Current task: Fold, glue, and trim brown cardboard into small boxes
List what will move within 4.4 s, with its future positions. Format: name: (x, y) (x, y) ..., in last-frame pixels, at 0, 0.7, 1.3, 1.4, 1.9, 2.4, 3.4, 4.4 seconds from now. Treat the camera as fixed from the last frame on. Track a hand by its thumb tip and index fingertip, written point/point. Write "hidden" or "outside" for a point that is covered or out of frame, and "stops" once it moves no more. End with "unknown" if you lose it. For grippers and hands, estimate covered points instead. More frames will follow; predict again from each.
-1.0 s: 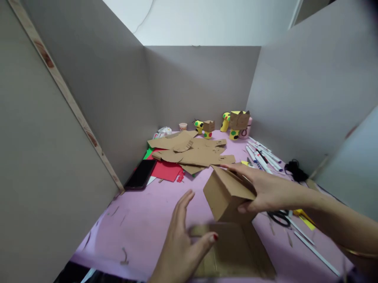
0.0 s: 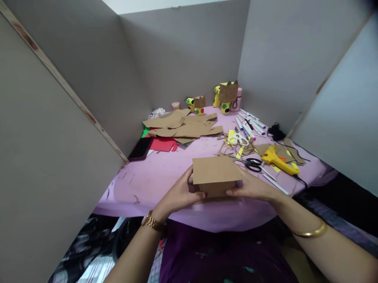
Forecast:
left hand: (208, 196)/(202, 162) (207, 201)/(202, 168) (206, 202)/(202, 168) (205, 202)/(202, 168) (204, 198)/(201, 166) (196, 210)/(194, 176) (208, 201)/(203, 168) (206, 200)/(202, 170)

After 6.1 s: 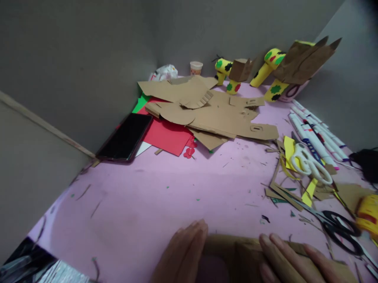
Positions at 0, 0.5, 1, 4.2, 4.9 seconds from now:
notched brown cardboard sheet: (233, 255) (239, 269) outside outside outside

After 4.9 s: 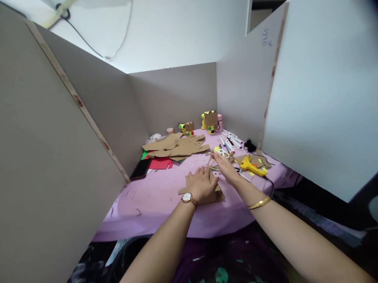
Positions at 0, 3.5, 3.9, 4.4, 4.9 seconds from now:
notched brown cardboard sheet: (207, 197) (182, 187) (184, 188) (214, 190) (213, 197)
left hand: (217, 181)/(212, 170) (220, 190)/(222, 172) (221, 189)/(223, 172) (223, 190)/(221, 172) (223, 191)/(217, 172)

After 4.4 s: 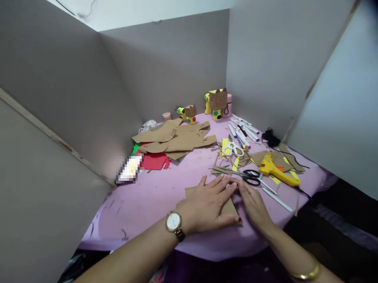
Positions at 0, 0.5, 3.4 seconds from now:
small brown cardboard box: (211, 203) (212, 205) (208, 238)
notched brown cardboard sheet: (227, 213) (225, 221) (227, 221)
left hand: (246, 226)/(238, 186) (246, 225)/(232, 184) (172, 221)/(185, 188)
right hand: (237, 181)/(228, 181) (231, 185)/(228, 181) (266, 266)/(214, 191)

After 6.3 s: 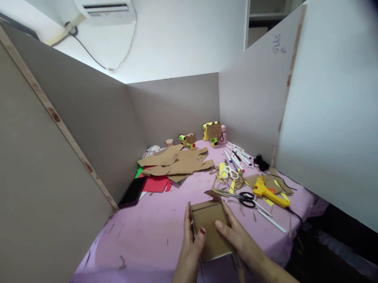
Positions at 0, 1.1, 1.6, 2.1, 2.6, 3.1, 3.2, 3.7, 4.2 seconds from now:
small brown cardboard box: (211, 232) (207, 259) (212, 275) (198, 205) (193, 217) (193, 224) (192, 224) (191, 220) (189, 220)
notched brown cardboard sheet: (208, 204) (236, 264) outside (215, 225) (179, 237) (174, 237) (174, 237) (174, 238) (171, 240)
white-handled scissors: (230, 173) (230, 173) (230, 173) (230, 173) (230, 173) (227, 172) (227, 172) (247, 175) (241, 200)
left hand: (201, 220)/(187, 203) (191, 222)/(203, 226) (209, 232)/(220, 226) outside/(177, 210) (172, 233)/(174, 226) (167, 234)/(176, 230) (167, 234)/(176, 233) (173, 239)/(175, 230) (173, 242)/(168, 231)
right hand: (219, 219)/(215, 195) (242, 248)/(223, 196) outside/(200, 227) (226, 224)/(227, 190) (234, 190)/(232, 188) unknown

